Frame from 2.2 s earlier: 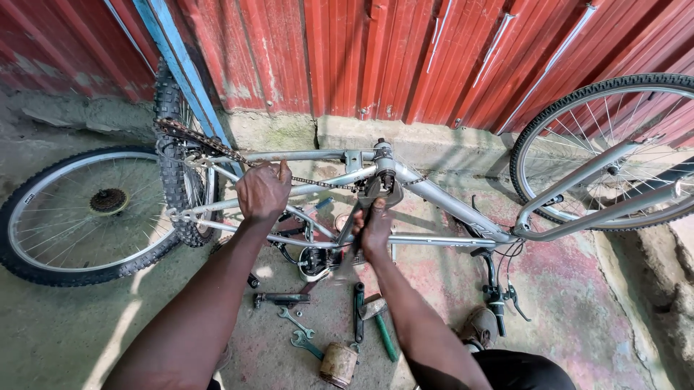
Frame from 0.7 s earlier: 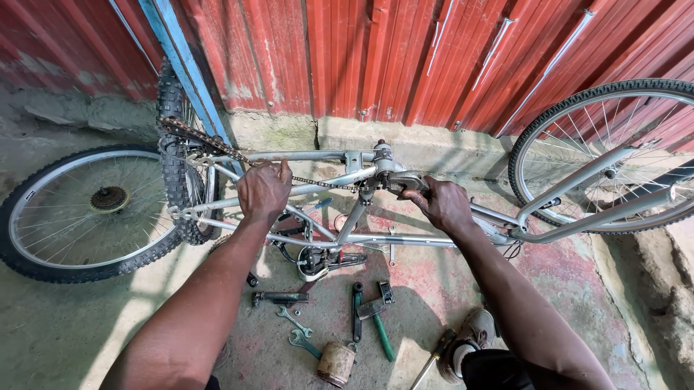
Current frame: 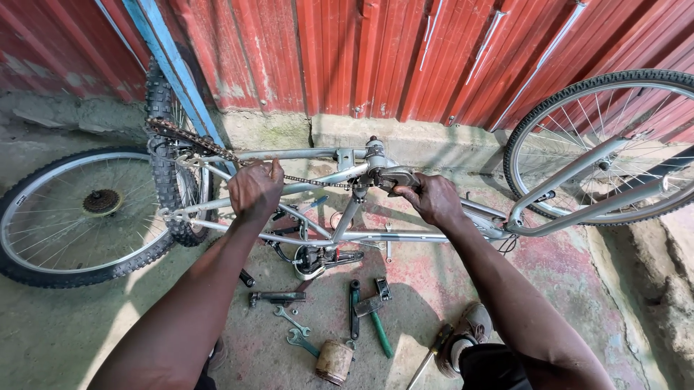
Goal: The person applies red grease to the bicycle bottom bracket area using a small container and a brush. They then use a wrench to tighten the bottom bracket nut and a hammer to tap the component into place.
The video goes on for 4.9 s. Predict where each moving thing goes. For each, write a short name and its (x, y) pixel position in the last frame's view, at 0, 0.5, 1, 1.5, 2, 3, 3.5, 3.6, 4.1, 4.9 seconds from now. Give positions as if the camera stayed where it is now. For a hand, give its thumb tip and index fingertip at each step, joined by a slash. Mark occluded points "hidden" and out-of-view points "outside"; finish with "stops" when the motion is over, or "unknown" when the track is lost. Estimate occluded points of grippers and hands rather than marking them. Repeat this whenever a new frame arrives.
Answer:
large adjustable wrench: (425, 190) (420, 202) (407, 206) (395, 208) (376, 215) (342, 261) (346, 260) (344, 258) (331, 248) (331, 287)
left hand: (275, 163)/(270, 183) (278, 162)/(271, 182) (277, 161)/(272, 182) (279, 161)/(272, 183) (357, 218)/(357, 212) (357, 223)/(335, 202) (356, 220)/(330, 197) (355, 221)/(331, 199) (357, 226)/(354, 224) (350, 254)/(350, 263)
right hand: (397, 188)/(416, 194) (393, 191)/(407, 205) (400, 189)/(400, 206) (387, 190)/(382, 209) (383, 215)/(371, 212) (381, 221)/(379, 210) (356, 239)/(366, 220) (361, 235)/(367, 212) (356, 230)/(364, 206) (371, 176)/(393, 166)

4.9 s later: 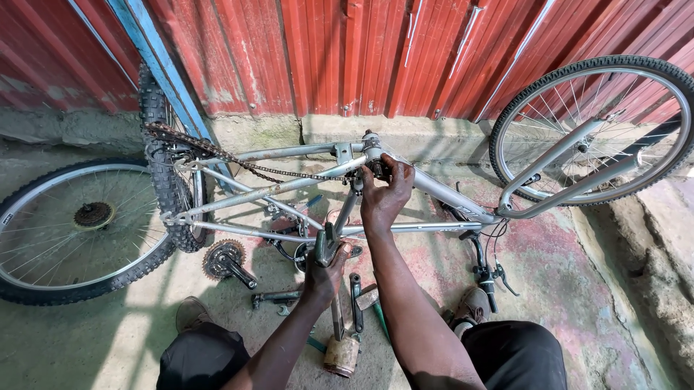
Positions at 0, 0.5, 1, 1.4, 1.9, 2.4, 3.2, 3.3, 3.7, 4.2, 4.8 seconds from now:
left hand: (346, 243)/(346, 252) (346, 243)/(347, 255) (341, 250)/(341, 256) (347, 246)/(344, 257) (348, 250)/(346, 260) (354, 247)/(342, 256) (354, 256)/(350, 262) (355, 256)/(349, 262) (358, 255)/(346, 260) stops
right hand: (363, 166)/(382, 154) (364, 164)/(386, 153) (385, 155)/(388, 167) (390, 158)/(382, 164) (372, 154)/(388, 165) (364, 163)/(389, 164) (389, 156)/(380, 166) (392, 157)/(378, 167) (364, 159)/(385, 174) (380, 155)/(374, 173) (393, 148)/(361, 165)

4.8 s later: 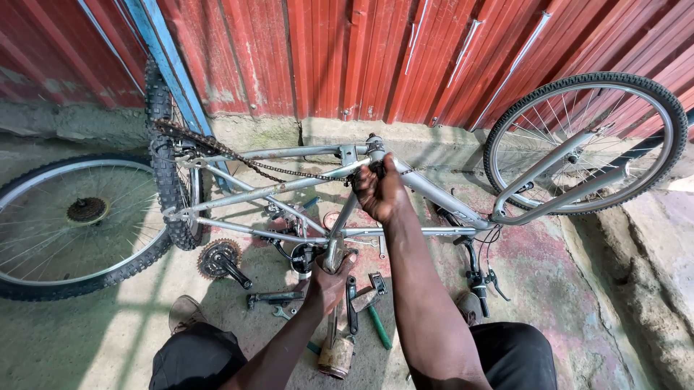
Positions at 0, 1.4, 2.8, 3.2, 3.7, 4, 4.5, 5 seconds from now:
large adjustable wrench: (332, 284) (331, 286) (328, 287) (329, 284) (325, 282) (321, 285) (316, 291) (314, 284)
left hand: (357, 254)/(346, 259) (356, 253)/(348, 260) (344, 252)/(333, 260) (347, 249)/(336, 258) (335, 249)/(336, 260) (331, 257)/(320, 256) (326, 266)/(306, 265) (319, 276)/(310, 275)
right hand: (393, 154)/(362, 170) (378, 153)/(375, 178) (378, 155)/(381, 178) (383, 154)/(368, 178) (404, 201)/(392, 218) (393, 261)/(391, 276) (386, 277)/(385, 289) (381, 280)/(381, 292)

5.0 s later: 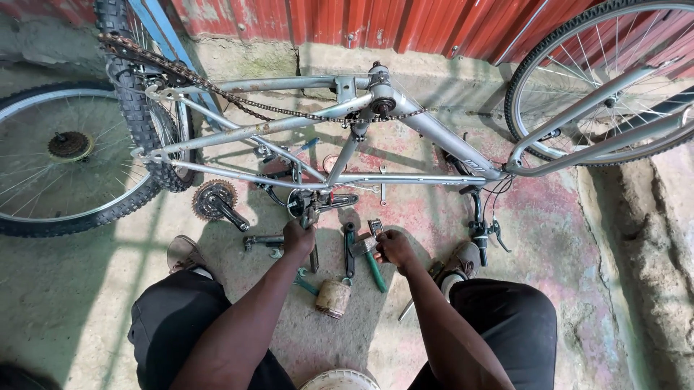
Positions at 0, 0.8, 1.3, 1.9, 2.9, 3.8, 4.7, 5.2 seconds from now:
large adjustable wrench: (310, 227) (311, 195) (310, 195) (310, 195) (310, 183) (317, 186) hidden hidden
green-handled hammer: (371, 258) (369, 260) (370, 261) (368, 258) (369, 249) (380, 260) (425, 217) (463, 185)
left hand: (314, 222)/(306, 219) (308, 180)/(305, 167) (311, 181)/(305, 172) (309, 187)/(304, 180) (324, 191)/(320, 177) (359, 237)/(363, 252) (390, 192)/(389, 200) (361, 111)/(391, 130)
right hand: (377, 229)/(376, 241) (368, 236)/(367, 247) (360, 236)/(359, 248) (364, 240)/(365, 251) (370, 253)/(367, 243) (370, 266)/(373, 275) (415, 220)/(419, 232) (462, 185)/(444, 190)

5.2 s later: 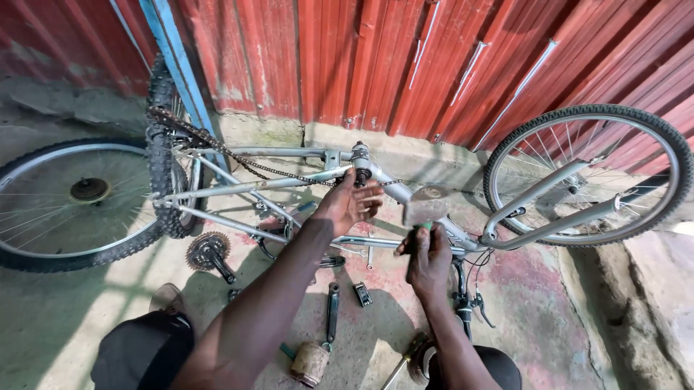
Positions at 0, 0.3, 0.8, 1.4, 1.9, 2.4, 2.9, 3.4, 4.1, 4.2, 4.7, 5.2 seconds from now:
green-handled hammer: (422, 227) (424, 192) (389, 173) (389, 181) (385, 176) (385, 176) (387, 172) (389, 180) (412, 180) (408, 181) (396, 178) (391, 179)
left hand: (349, 168)/(372, 185) (353, 229)/(354, 236) (347, 188)/(352, 171) (348, 185)/(355, 171) stops
right hand: (423, 229)/(410, 233) (423, 182)/(425, 181) (378, 161)/(391, 153) (377, 169)/(391, 157) (378, 161)/(390, 152) (378, 158)/(392, 149) (378, 155)/(392, 148) (397, 161)/(395, 165) (426, 163)/(405, 164) (423, 161)/(410, 178) (381, 166)/(400, 170) (381, 163)/(395, 162)

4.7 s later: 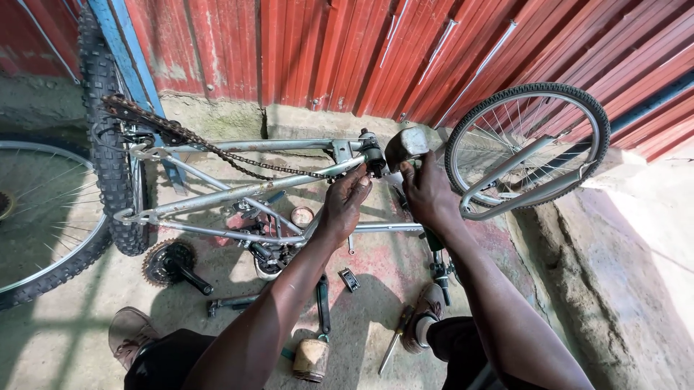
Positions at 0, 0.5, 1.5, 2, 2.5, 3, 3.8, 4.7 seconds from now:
green-handled hammer: (418, 175) (416, 177) (427, 205) (387, 239) (402, 232) stops
left hand: (364, 181)/(362, 165) (364, 180)/(363, 165) (349, 172)/(352, 154) (147, 161)/(186, 122) (101, 198)/(168, 135) (68, 211)/(139, 145) (89, 208)/(163, 141) (140, 204)/(207, 152)
right hand: (404, 164)/(418, 166) (408, 162)/(416, 158) (427, 188)/(425, 193) (377, 240)/(376, 250) (397, 217)/(390, 234) (409, 208)/(396, 223) (402, 212)/(389, 228) (405, 216)/(391, 229)

